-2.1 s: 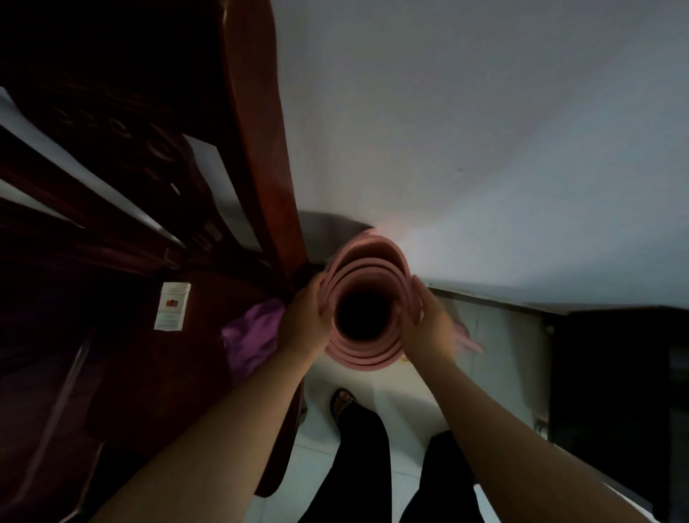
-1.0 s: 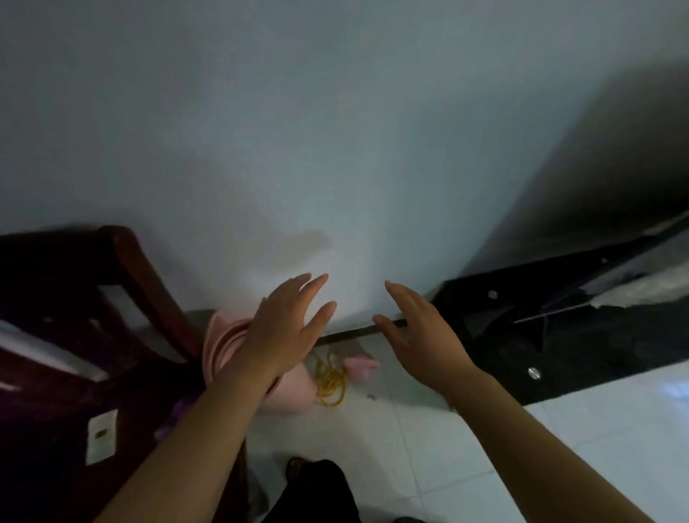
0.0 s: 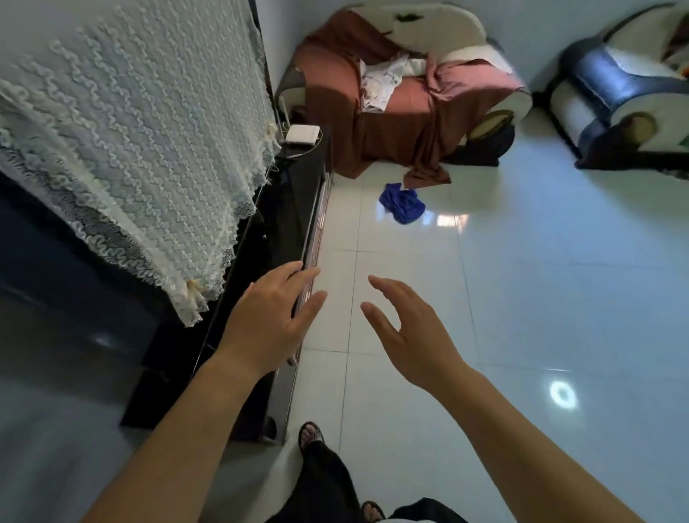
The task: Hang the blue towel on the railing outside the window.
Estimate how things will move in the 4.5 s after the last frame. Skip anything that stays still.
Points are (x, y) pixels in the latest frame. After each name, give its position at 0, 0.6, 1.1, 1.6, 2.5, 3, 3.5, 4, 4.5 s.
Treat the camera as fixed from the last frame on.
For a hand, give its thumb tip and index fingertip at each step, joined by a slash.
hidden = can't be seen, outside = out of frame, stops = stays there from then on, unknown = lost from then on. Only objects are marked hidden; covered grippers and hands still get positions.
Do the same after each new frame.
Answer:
left hand: (323, 291)/(319, 266) (317, 158)/(319, 155) (398, 89)/(398, 84) (413, 64)/(413, 62) (419, 60)/(419, 60) (403, 112)/(403, 113) (389, 171)/(388, 170) (381, 188)/(381, 186) (390, 185)/(389, 186)
right hand: (364, 304)/(365, 272) (335, 167)/(345, 152) (403, 100)/(412, 96) (422, 64)/(427, 62) (435, 61)/(440, 61) (411, 120)/(417, 119) (394, 176)/(400, 173) (382, 195)/(388, 188) (399, 192)/(400, 186)

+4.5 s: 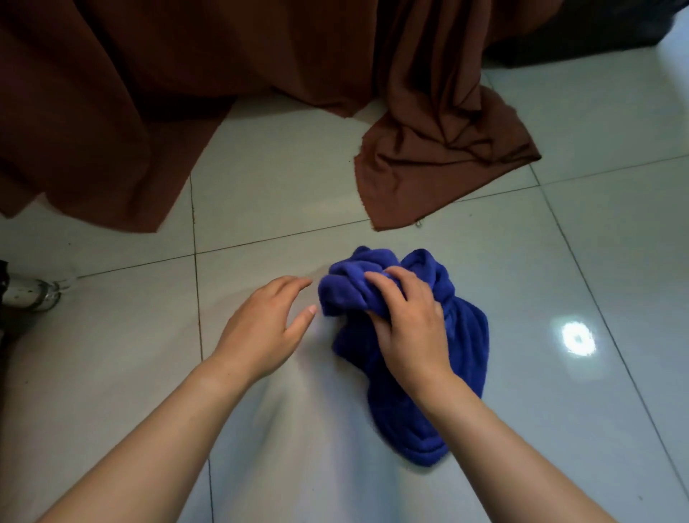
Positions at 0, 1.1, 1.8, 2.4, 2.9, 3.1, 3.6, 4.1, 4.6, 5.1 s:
blue towel: (393, 345) (535, 404) hidden hidden hidden hidden hidden hidden hidden hidden
left hand: (319, 304)/(312, 277) (486, 234)/(421, 144) unknown
right hand: (372, 308)/(371, 274) (677, 367)/(655, 236) unknown

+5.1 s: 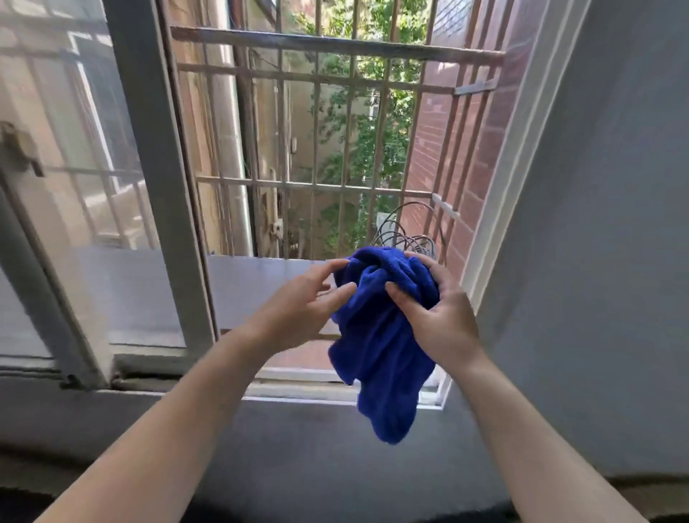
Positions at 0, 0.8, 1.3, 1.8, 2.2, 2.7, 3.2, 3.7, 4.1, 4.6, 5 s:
blue towel: (382, 336) (346, 176) (351, 134) (339, 123) (344, 129) (371, 129) (344, 133) (346, 115) (367, 73) (359, 92) (360, 91)
left hand: (355, 284)/(358, 264) (354, 118)/(357, 118) (351, 77)/(353, 66) (342, 41)/(345, 32) (335, 68)/(336, 65) (357, 68)/(362, 69) (355, 70)/(358, 64) (325, 27)/(330, 21) outside (352, 29)/(354, 27) (355, 35)/(354, 31)
right hand: (385, 284)/(399, 255) (347, 131)/(356, 113) (356, 83)/(360, 63) (369, 68)/(369, 58) (369, 52)/(371, 39) (366, 51)/(364, 37) (366, 86)/(368, 75) (359, 74)/(359, 67) outside (365, 16)/(369, 22) (368, 34)/(368, 31)

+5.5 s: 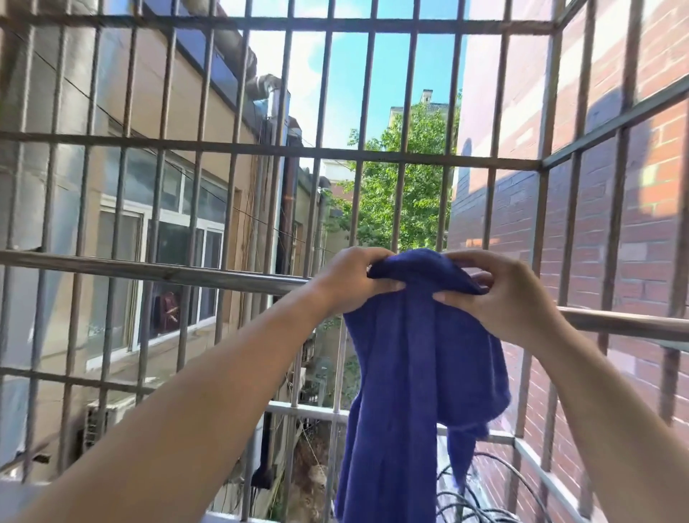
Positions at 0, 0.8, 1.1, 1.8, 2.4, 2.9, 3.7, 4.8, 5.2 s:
blue towel: (415, 372) (406, 320) (389, 347) (383, 354) (369, 400) (417, 395) (399, 402) (389, 422) (389, 418)
left hand: (403, 283)/(402, 271) (361, 215)/(362, 190) (361, 262)/(362, 248) (373, 254)/(380, 250) (374, 287)/(369, 280) (366, 278)/(369, 267) (331, 278)/(336, 273) (352, 288)/(343, 280) (309, 284)/(314, 279)
right hand: (433, 296)/(437, 257) (437, 206)/(432, 178) (415, 260)/(412, 237) (447, 271)/(437, 255) (423, 293)/(422, 293) (456, 294)/(460, 292) (480, 281)/(475, 278) (419, 302)/(422, 291) (368, 295)/(365, 277)

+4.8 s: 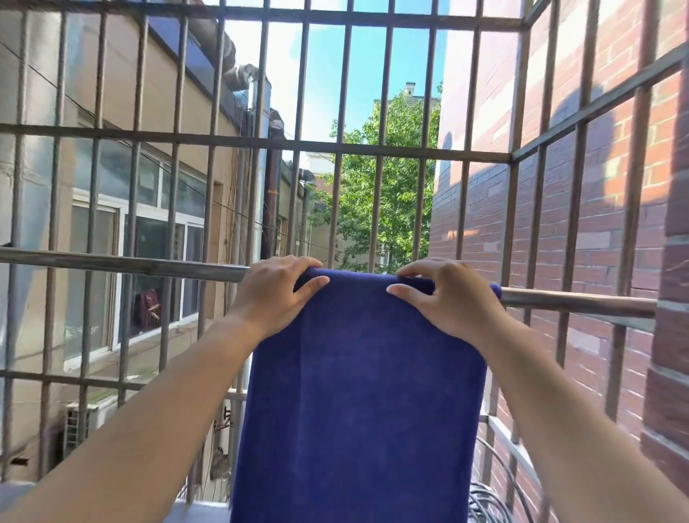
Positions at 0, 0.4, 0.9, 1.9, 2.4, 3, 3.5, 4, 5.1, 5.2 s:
blue towel: (364, 397) (363, 394) (363, 401) (347, 385) (350, 388) (345, 392) (339, 403) (333, 425) outside outside
left hand: (327, 274)/(321, 268) (288, 271)/(292, 266) (363, 279)/(367, 266) (326, 261)/(324, 265) (313, 275)/(319, 266) (326, 272)/(325, 277) (323, 273)/(326, 273) (322, 283)/(320, 263) outside outside
right hand: (391, 285)/(394, 276) (344, 280)/(342, 263) (388, 283)/(391, 258) (403, 264)/(404, 263) (389, 278)/(387, 271) (377, 283)/(395, 289) (386, 277)/(394, 288) (381, 287)/(393, 276) outside outside

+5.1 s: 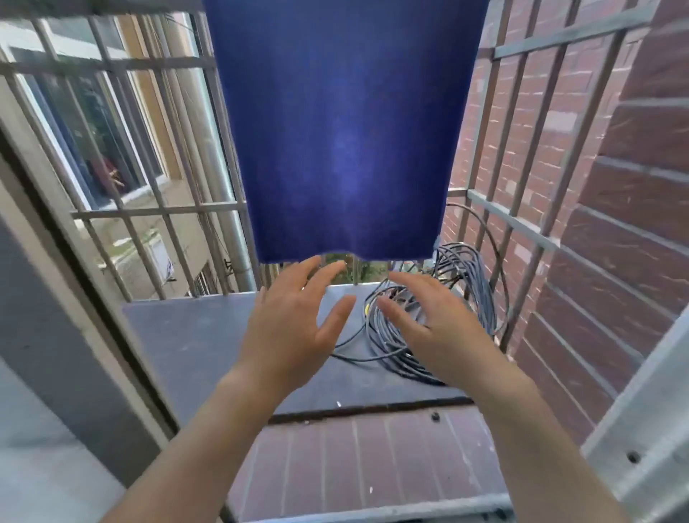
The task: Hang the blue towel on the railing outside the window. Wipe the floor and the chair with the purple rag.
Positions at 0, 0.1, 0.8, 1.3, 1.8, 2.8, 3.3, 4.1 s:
left hand: (350, 295)/(342, 259) (348, 323)/(341, 285) (330, 494)/(306, 429) outside unknown
right hand: (378, 296)/(385, 265) (375, 332)/(382, 299) (398, 508)/(367, 437) outside unknown

